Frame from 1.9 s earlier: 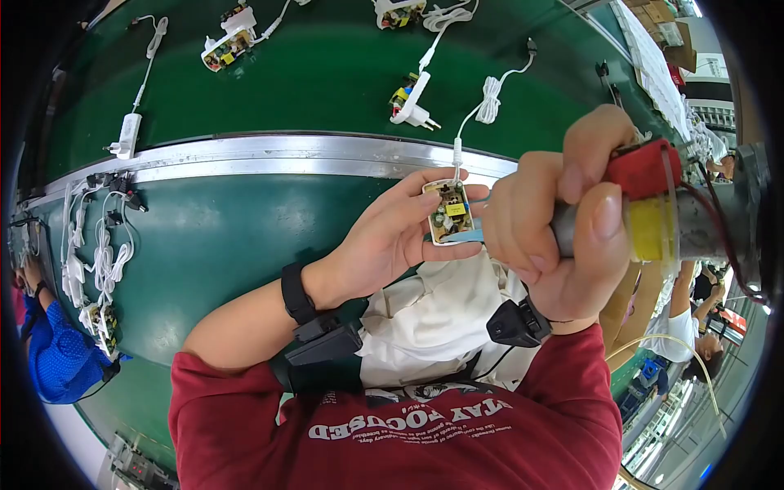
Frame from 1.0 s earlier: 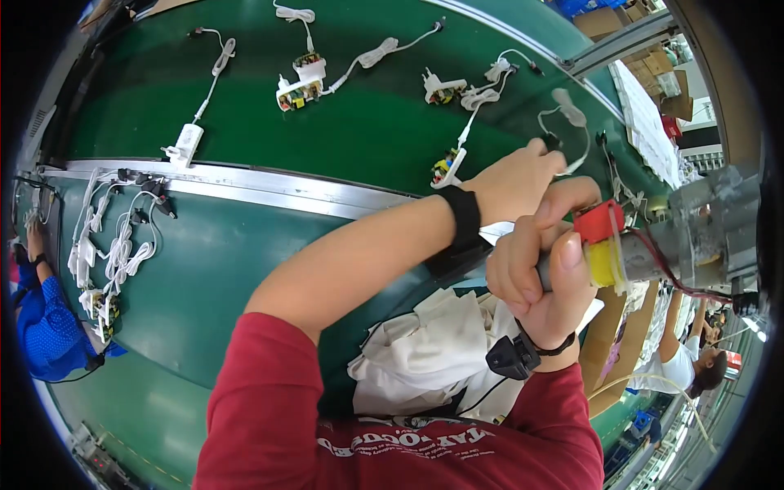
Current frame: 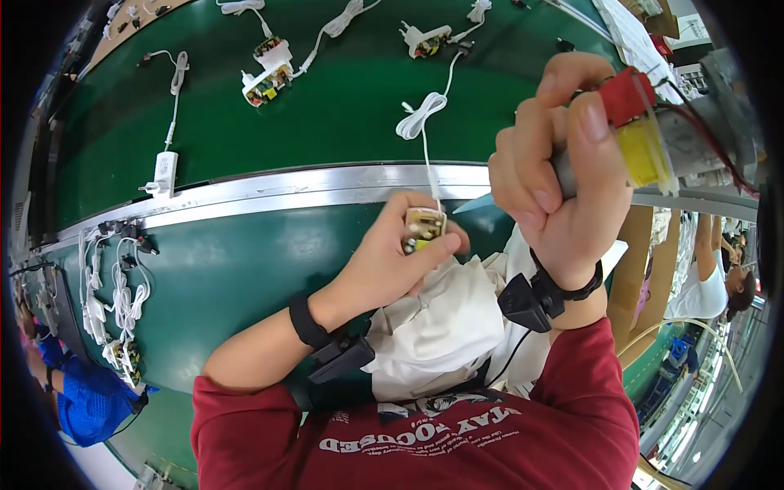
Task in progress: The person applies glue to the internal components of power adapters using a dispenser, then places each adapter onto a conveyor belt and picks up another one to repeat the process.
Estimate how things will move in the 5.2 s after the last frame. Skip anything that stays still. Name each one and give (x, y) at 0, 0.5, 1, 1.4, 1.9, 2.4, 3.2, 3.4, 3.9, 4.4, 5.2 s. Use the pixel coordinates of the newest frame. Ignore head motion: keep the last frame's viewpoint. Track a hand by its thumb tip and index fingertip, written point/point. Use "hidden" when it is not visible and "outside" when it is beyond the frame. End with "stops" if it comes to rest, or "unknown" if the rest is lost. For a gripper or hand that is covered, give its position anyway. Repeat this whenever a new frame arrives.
glue dispenser with blue nozzle: (637, 153) (599, 157) (527, 106) (380, 56) (323, 38) (208, 95) (649, 94) (613, 94) (592, 89) (575, 86) (634, 17)
white power adapter with cable: (424, 229) (392, 234) (335, 197) (289, 179) (249, 179) (240, 139) outside hidden hidden hidden hidden
white power adapter with cable: (426, 42) (426, 42) (426, 42) (426, 42) (426, 42) (426, 42) (426, 42) (426, 42) (325, 28) (213, 40) (114, 90)
white power adapter with cable: (272, 53) (272, 53) (272, 53) (272, 53) (272, 53) (272, 53) (272, 53) (272, 53) (272, 53) (300, 93) (368, 195)
left hand: (446, 234)/(442, 198) (419, 251)/(432, 206) (378, 212)/(393, 173) (351, 192)/(369, 159) (320, 186)/(348, 155) unknown
right hand: (589, 85)/(539, 81) (561, 91)/(516, 119) (495, 21)/(439, 75) (368, 27)/(359, 94) (283, 74)/(314, 102) (183, 91)/(259, 92) outside/(460, 39) (412, 6)/(435, 37) (476, 22)/(481, 40) (425, 15)/(439, 31) outside

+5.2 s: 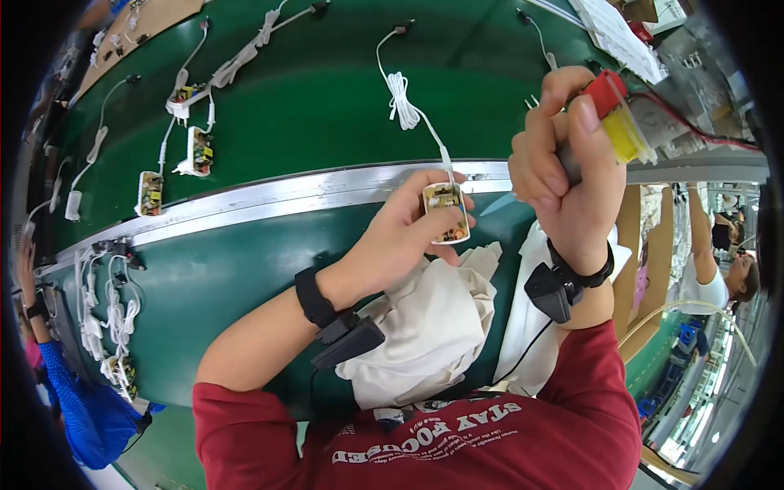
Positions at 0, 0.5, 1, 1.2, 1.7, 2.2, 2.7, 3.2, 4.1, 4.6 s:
glue dispenser with blue nozzle: (622, 135) (581, 130) (533, 112) (494, 128) (342, 122) (301, 155) (252, 119) (241, 21) (126, 130) (72, 201)
white power adapter with cable: (198, 151) (198, 151) (198, 151) (198, 151) (198, 151) (198, 151) (198, 151) (198, 160) (255, 251) (233, 231)
white power adapter with cable: (446, 212) (434, 231) (406, 226) (386, 208) (356, 199) (333, 204) (317, 160) (298, 104) stops
left hand: (452, 208)/(458, 179) (442, 236)/(455, 195) (412, 238)/(428, 196) (394, 221)/(410, 184) (354, 199)/(379, 165) (321, 197)/(356, 164) (350, 118)/(324, 88) (274, 155)/(282, 142) (315, 266)/(340, 213) (281, 229)/(303, 189)
right hand: (573, 100)/(549, 106) (521, 55)/(485, 91) (520, 58)/(467, 95) (483, 54)/(436, 100) (345, 47)/(343, 105) (304, 72)/(313, 96) (231, 91)/(256, 91) (205, 19)/(249, 43) (132, 74)/(195, 99) (85, 131)/(151, 133)

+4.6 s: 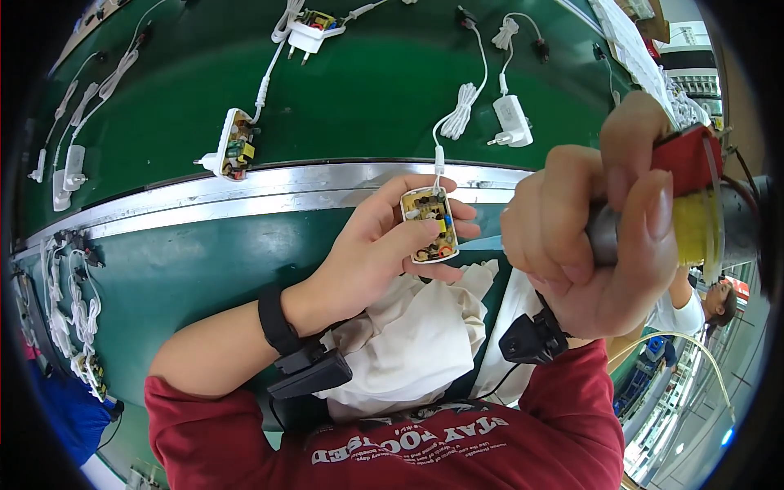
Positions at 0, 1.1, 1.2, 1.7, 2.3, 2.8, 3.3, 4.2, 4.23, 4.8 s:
glue dispenser with blue nozzle: (693, 228) (738, 265) (749, 256) hidden hidden hidden hidden hidden hidden hidden
white power adapter with cable: (315, 27) (315, 27) (315, 27) (326, 13) (406, 227) (408, 295) (381, 294) (300, 271) (298, 271) (272, 280)
white power adapter with cable: (430, 224) (457, 127) (462, 120) (488, 83) stops
left hand: (432, 225)/(450, 188) (468, 148)/(477, 115) (488, 130)/(484, 97) (338, 29)/(325, 10) (417, 224)/(416, 190) (431, 308)/(449, 242) (403, 306)/(423, 245) (300, 244)/(352, 209) (299, 245)/(351, 208) (270, 255)/(323, 207)
right hand: (677, 153)/(604, 144) (684, 178)/(552, 95) (724, 149)/(552, 56) unknown

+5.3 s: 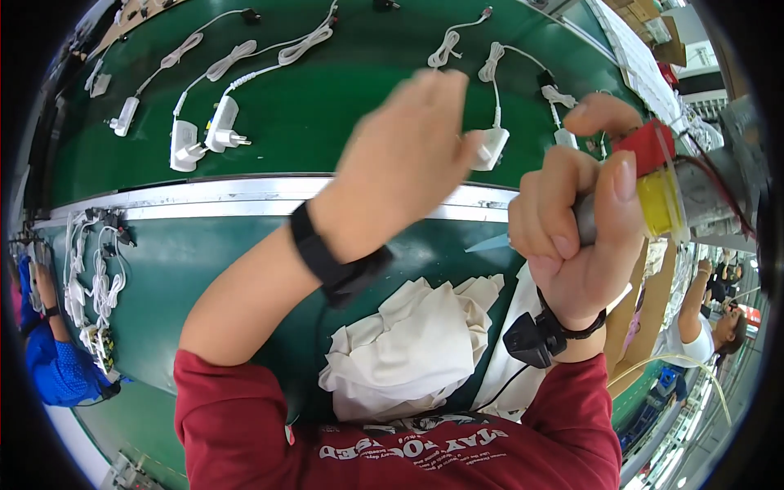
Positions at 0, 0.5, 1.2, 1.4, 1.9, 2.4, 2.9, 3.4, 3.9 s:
glue dispenser with blue nozzle: (658, 202) (686, 206) (663, 232) (646, 225) (633, 249) (587, 260) (509, 303) (540, 256) (596, 190)
white power adapter with cable: (397, 131) (415, 128) (428, 276) (417, 273) (388, 251) (363, 244) (345, 252) (366, 170) (393, 132)
white power adapter with cable: (223, 124) (223, 124) (223, 124) (223, 124) (223, 124) (223, 124) (223, 124) (223, 124) (245, 112)
left hand: (472, 140)/(455, 87) (427, 140)/(405, 118) (442, 292)/(461, 242) (429, 291)/(452, 240) (401, 261)/(421, 219) (380, 248)/(403, 211) (359, 244)/(394, 211) (397, 185)/(409, 140) (263, 111)/(242, 77)
right hand: (634, 144)/(568, 104) (664, 138)/(585, 97) (642, 151)/(573, 157) (624, 150)/(552, 153) (609, 148)/(524, 157) (540, 136)/(458, 141) (451, 172)/(401, 147) (443, 108)/(386, 94) (372, 37)/(374, 64)

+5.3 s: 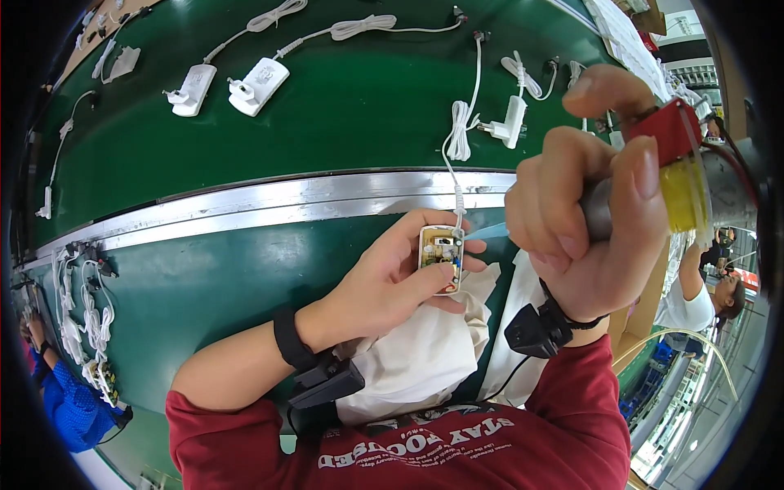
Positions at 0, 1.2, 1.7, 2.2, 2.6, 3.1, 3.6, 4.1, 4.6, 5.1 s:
glue dispenser with blue nozzle: (679, 196) (575, 218) (650, 195) (685, 177) (723, 166) (707, 198) (698, 198) (675, 213) (656, 226) (643, 222)
white power adapter with cable: (440, 258) (404, 235) (443, 220) (526, 138) stops
white power adapter with cable: (258, 86) (258, 86) (258, 86) (258, 86) (467, 161) (471, 272) (452, 265) (430, 236) (433, 232) (467, 188)
left hand: (453, 268)/(464, 224) (409, 226)/(433, 200) (440, 215)/(459, 186) (447, 94)/(431, 62) (428, 137)/(442, 141) (470, 279)/(481, 233) (459, 275)/(472, 227) (433, 235)/(446, 198) (428, 227)/(445, 193) unknown
right hand: (654, 124)/(581, 112) (529, 206)/(487, 172) (609, 171)/(546, 145) (662, 122)/(591, 105) (700, 96)/(625, 83) (684, 128)/(624, 124) (679, 126)/(612, 129) (658, 142)/(580, 132) (628, 172)/(550, 147) (615, 170)/(537, 143)

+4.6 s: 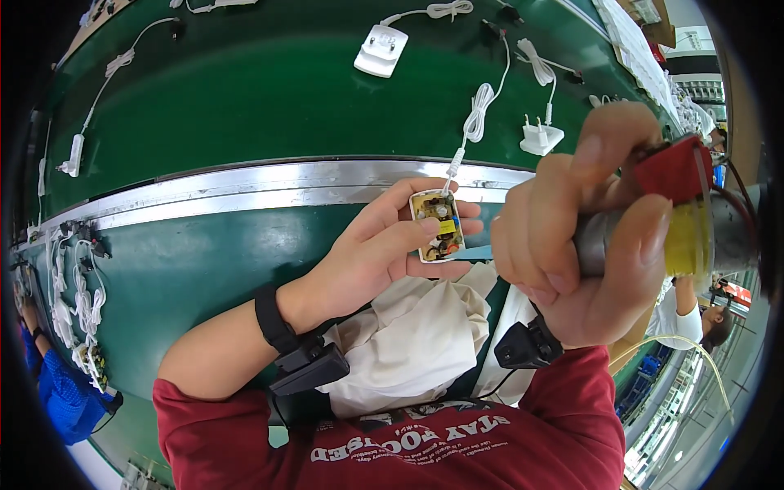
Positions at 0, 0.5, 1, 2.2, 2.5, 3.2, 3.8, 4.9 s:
glue dispenser with blue nozzle: (682, 239) (668, 232) (711, 214) (739, 205) (739, 224) (717, 224) (698, 216) hidden
white power adapter with cable: (437, 225) (475, 182) (507, 146) (549, 126) (549, 126) (549, 126) (549, 126) hidden
white power adapter with cable: (381, 50) (381, 50) (381, 50) (499, 270) (494, 279) (441, 223) (418, 215) (499, 56)
right hand: (658, 174)/(570, 140) (643, 171)/(556, 135) (701, 165)/(607, 119) (724, 137)/(658, 113) (731, 149)/(667, 141) (706, 146)/(625, 137) (658, 155)/(569, 118) unknown

